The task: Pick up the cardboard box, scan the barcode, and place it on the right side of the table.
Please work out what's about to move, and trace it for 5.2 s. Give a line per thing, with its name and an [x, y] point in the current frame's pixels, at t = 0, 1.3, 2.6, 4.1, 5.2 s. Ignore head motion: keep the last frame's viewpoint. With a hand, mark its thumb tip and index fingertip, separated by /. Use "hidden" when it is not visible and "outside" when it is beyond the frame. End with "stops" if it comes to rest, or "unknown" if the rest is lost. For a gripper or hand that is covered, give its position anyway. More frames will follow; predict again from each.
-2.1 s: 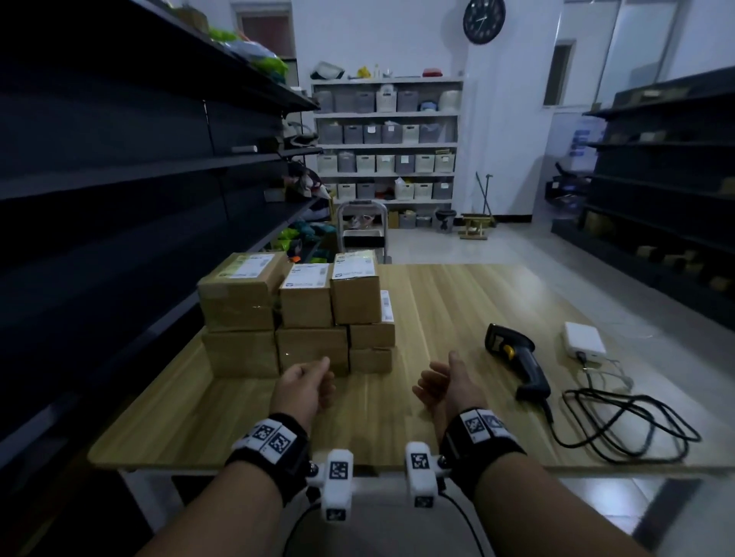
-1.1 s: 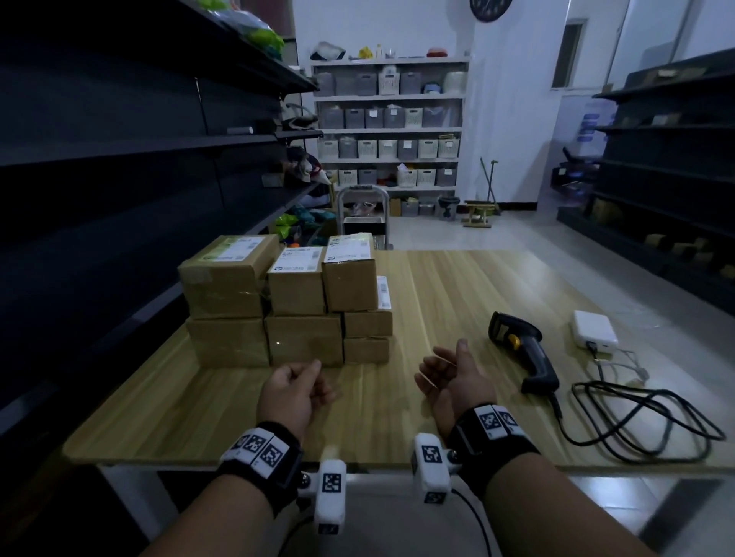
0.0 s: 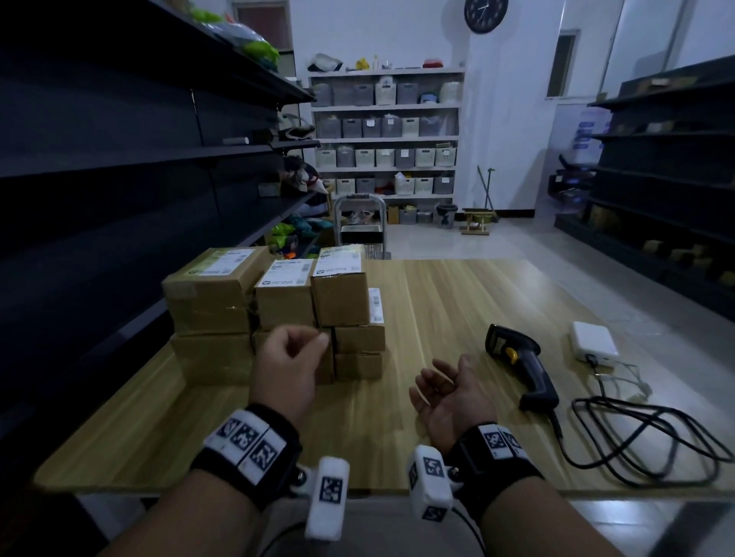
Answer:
tall small cardboard box with label: [341, 286] [416, 355] [425, 389] [428, 398] [422, 370]
black barcode scanner: [523, 363] [523, 363] [523, 363] [516, 345] [508, 352]
left hand: [319, 335]/[316, 335] [360, 352]/[373, 358] [376, 377]/[371, 371] [385, 384]/[384, 351] [406, 401]/[382, 354]
right hand: [458, 353]/[430, 365] [469, 344]/[434, 350] [451, 367]/[451, 380] [493, 351]/[514, 367] [493, 361]/[488, 344]

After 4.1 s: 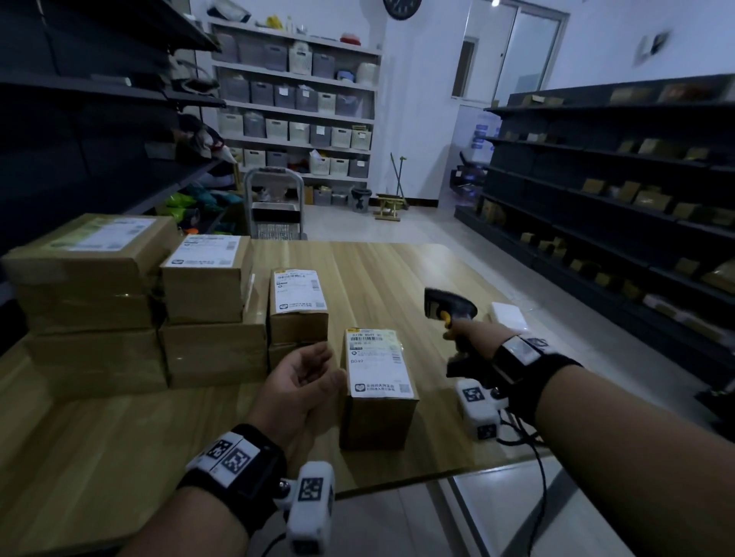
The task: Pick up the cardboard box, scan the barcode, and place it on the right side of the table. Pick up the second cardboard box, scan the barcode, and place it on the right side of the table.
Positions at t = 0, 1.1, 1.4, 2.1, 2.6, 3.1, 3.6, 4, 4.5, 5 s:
tall small cardboard box with label: [378, 387] [371, 359] [371, 361] [371, 359] [371, 360] [372, 361] [372, 360] [373, 357] [407, 344] [452, 308]
black barcode scanner: [457, 327] [468, 336] [480, 369] [503, 393] [511, 385] [511, 394] [527, 361] [519, 365] [527, 365] [527, 364]
left hand: [339, 378]/[327, 340] [360, 393]/[326, 344] [353, 395]/[328, 344] [354, 394]/[325, 343] [361, 394]/[321, 341] [356, 395]/[325, 342] [360, 394]/[328, 348] [361, 393]/[330, 349] [393, 353]/[385, 350] [453, 299]/[429, 313]
right hand: [437, 334]/[453, 348] [454, 345]/[446, 328] [459, 384]/[459, 367] [474, 409]/[495, 419] [477, 402]/[489, 399] [481, 408]/[509, 417] [507, 341]/[509, 361] [510, 350]/[516, 365] [519, 349]/[523, 361] [516, 348]/[519, 357]

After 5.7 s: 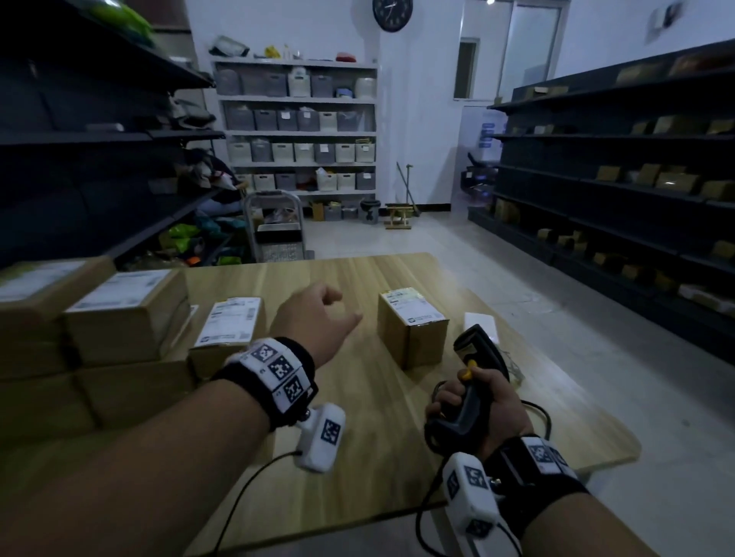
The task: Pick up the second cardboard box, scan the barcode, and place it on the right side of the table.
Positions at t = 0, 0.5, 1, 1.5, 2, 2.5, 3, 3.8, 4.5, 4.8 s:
black barcode scanner: [471, 388] [471, 390] [470, 388] [470, 389] [470, 391] [469, 389] [468, 390] [425, 381] stops
small flat cardboard box with label: [229, 333] [248, 325] [313, 343] [323, 377] [324, 377] [324, 354] [312, 347] [324, 348] stops
left hand: [360, 309]/[340, 299] [279, 351]/[254, 330] [325, 377]/[305, 324] [349, 411]/[300, 369] [340, 397]/[291, 378] [343, 370]/[307, 352] [313, 374]/[316, 361] [330, 382]/[322, 361] stops
right hand: [466, 369]/[467, 381] [463, 368]/[466, 382] [465, 369]/[464, 380] [465, 369]/[466, 381] [464, 369]/[462, 377] [463, 367]/[448, 367] [463, 369]/[447, 369] [401, 382]/[405, 384] [389, 389]/[408, 397] [394, 392]/[400, 397]

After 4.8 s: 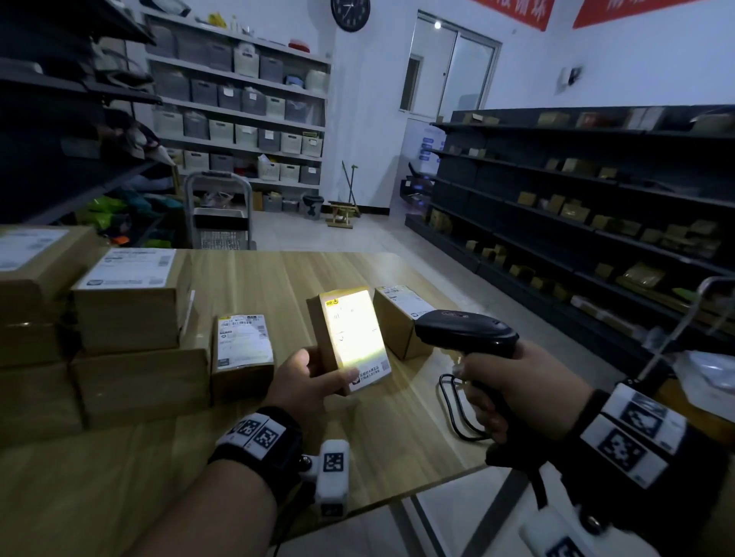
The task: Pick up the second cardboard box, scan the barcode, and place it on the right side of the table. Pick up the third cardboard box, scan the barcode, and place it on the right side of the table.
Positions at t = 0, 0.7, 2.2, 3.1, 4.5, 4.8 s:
black barcode scanner: [486, 362] [487, 371] [473, 374] stops
small flat cardboard box with label: [350, 340] [349, 339] [348, 349] [370, 332] stops
small flat cardboard box with label: [243, 355] [243, 355] [243, 355] [243, 355] [330, 334] [317, 327]
left hand: [358, 371]/[335, 353] [353, 375]/[337, 355] [354, 345]/[343, 358] [340, 326]/[327, 329] [313, 326]/[314, 339] [294, 329]/[304, 333]
right hand: [454, 374]/[461, 378] [456, 384]/[473, 399] [475, 348]/[464, 360] stops

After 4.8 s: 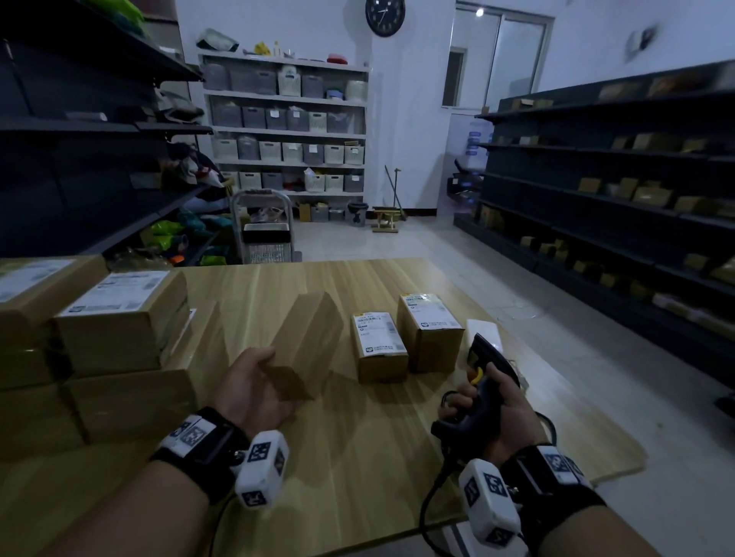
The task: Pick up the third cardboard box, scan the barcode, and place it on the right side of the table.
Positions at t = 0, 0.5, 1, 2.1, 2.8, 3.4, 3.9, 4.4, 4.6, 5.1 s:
black barcode scanner: [482, 396] [479, 398] [483, 400] [476, 391] [394, 336] [366, 366] [388, 374] [388, 384] [392, 377] [447, 400]
small flat cardboard box with label: [305, 343] [278, 333] [254, 333] [292, 347] [285, 351] [285, 351] [287, 351] stops
left hand: [281, 346]/[301, 349] [270, 340]/[303, 341] [245, 337]/[285, 346] [286, 356]/[293, 348] [292, 365]/[292, 347] [290, 365]/[287, 347] [291, 364]/[289, 349] [291, 363]/[291, 349] [291, 362]/[290, 347] [288, 354]/[291, 348]
right hand: [483, 363]/[473, 378] [484, 363]/[471, 378] [485, 364]/[472, 381] [470, 354]/[460, 368] [357, 348]/[370, 358] [319, 383]/[346, 386] [358, 390]/[365, 389] [358, 400]/[366, 396] [359, 386]/[367, 384] [433, 368]/[432, 391]

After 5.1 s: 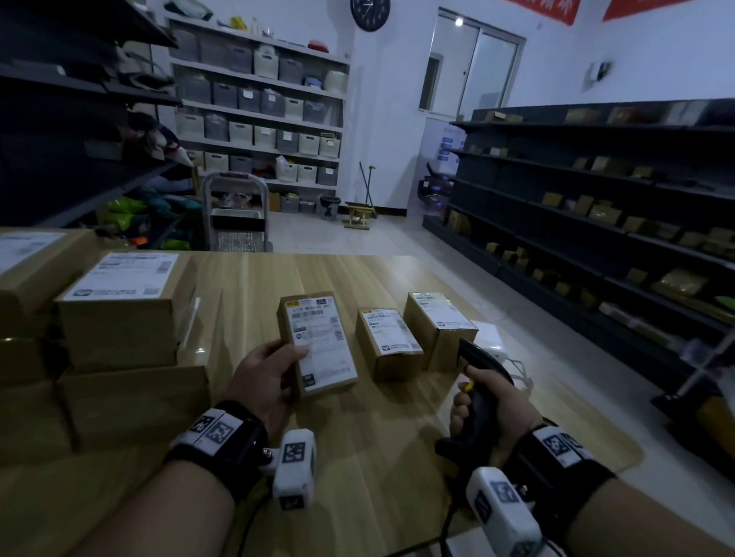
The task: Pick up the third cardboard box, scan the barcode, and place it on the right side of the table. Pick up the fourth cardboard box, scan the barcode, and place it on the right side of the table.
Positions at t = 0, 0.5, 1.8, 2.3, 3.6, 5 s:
small flat cardboard box with label: [317, 345] [316, 347] [406, 315] stops
medium taped cardboard box with label: [127, 309] [127, 309] [127, 309] [127, 309] [328, 317] [296, 350]
left hand: [306, 351]/[306, 345] [300, 342]/[304, 345] [370, 296]/[360, 318] [333, 299]/[313, 291] [310, 298]/[302, 315] [280, 335]/[317, 362]

